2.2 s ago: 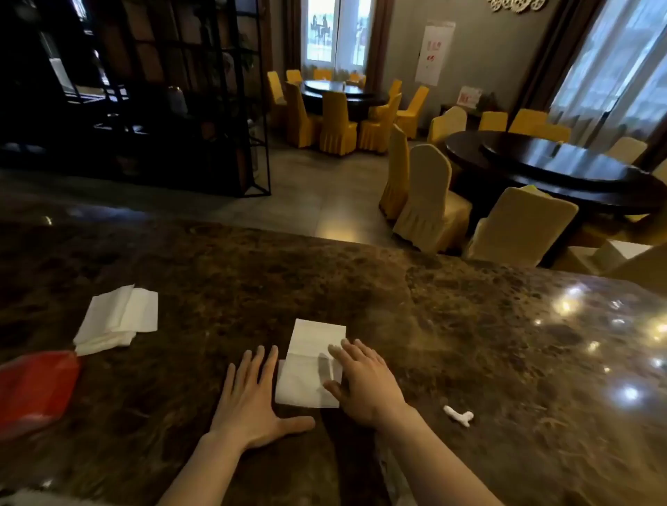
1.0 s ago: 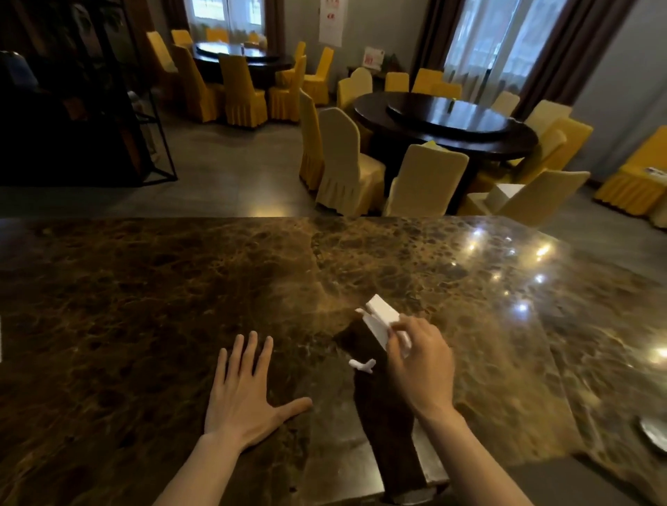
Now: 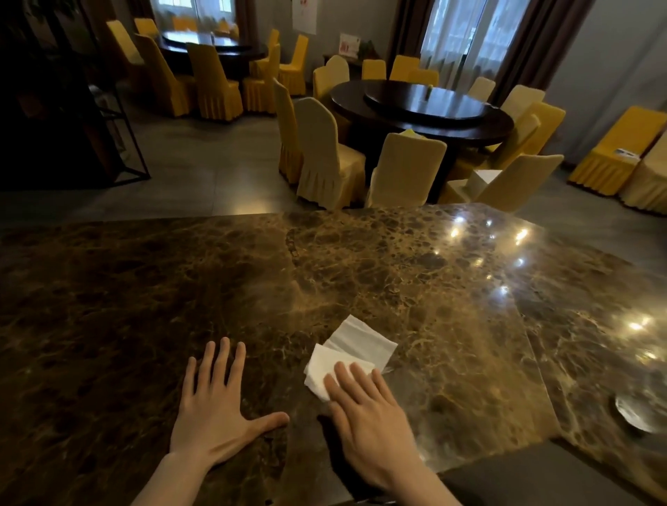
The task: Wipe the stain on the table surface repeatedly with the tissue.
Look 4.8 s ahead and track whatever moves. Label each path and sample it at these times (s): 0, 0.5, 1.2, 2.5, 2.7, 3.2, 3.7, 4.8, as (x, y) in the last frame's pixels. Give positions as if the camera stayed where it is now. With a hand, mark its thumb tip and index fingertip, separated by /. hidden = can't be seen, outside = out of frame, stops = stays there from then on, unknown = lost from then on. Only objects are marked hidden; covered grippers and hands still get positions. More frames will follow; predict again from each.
white paper tissue: (349, 357) (355, 361) (402, 352) (443, 356) (435, 354) (417, 361) (448, 356) (442, 358)
right hand: (331, 402)/(328, 369) (354, 392)/(352, 389) (404, 370)/(397, 359) (442, 377)/(442, 374) (443, 376)/(427, 363) (421, 380)/(412, 378) (452, 375)/(448, 369) (443, 366)/(440, 369)

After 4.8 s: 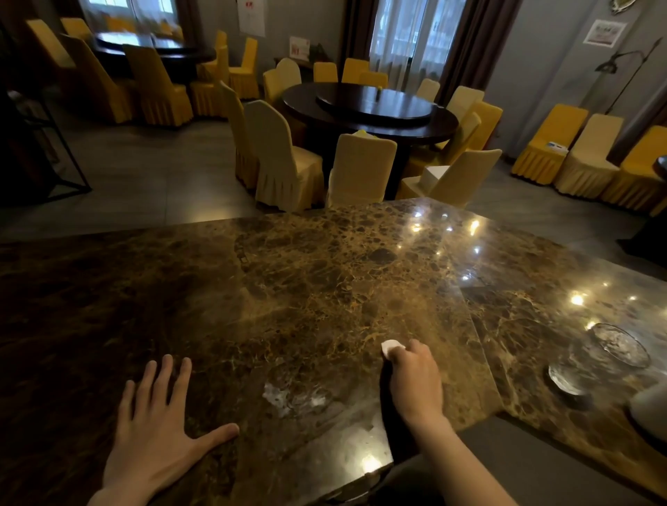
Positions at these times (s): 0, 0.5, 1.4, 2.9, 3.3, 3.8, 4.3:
white paper tissue: (392, 349) (327, 381) (238, 404) (278, 371) (287, 360) (261, 381) (309, 366)
left hand: (237, 422)/(179, 354) (237, 426)/(180, 353) (219, 456)/(167, 371) (218, 457)/(166, 371) (220, 456)/(166, 371) (219, 455)/(165, 371) (220, 461)/(165, 372)
right hand: (393, 357)/(391, 360) (325, 398)/(320, 399) (239, 437)/(240, 419) (286, 396)/(268, 384) (284, 388)/(273, 380) (262, 402)/(251, 405) (299, 391)/(294, 392)

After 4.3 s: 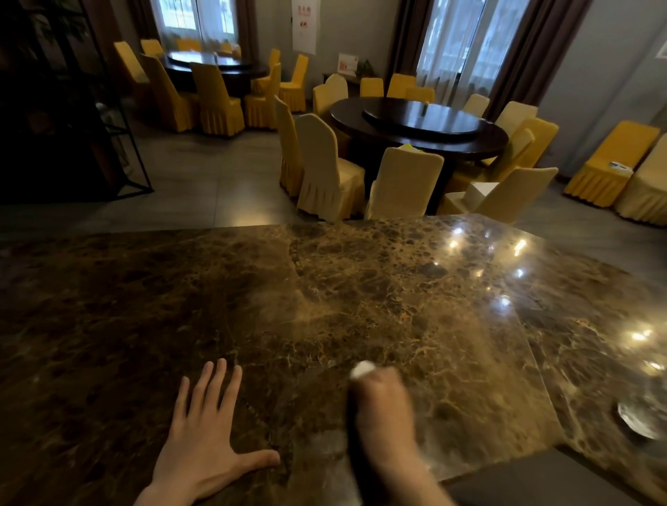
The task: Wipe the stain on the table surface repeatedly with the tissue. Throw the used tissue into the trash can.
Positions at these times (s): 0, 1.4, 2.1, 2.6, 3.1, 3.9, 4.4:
white paper tissue: (363, 371) (342, 408) (315, 388) (347, 378) (396, 384) outside outside
left hand: (281, 451)/(231, 361) (280, 449)/(232, 361) (278, 446)/(230, 361) (278, 447)/(232, 362) (278, 449)/(233, 363) (280, 465)/(228, 395) (279, 468)/(228, 395)
right hand: (352, 394)/(347, 395) (337, 442)/(326, 423) (312, 422)/(298, 401) (342, 407)/(332, 390) (400, 412)/(389, 401) outside outside

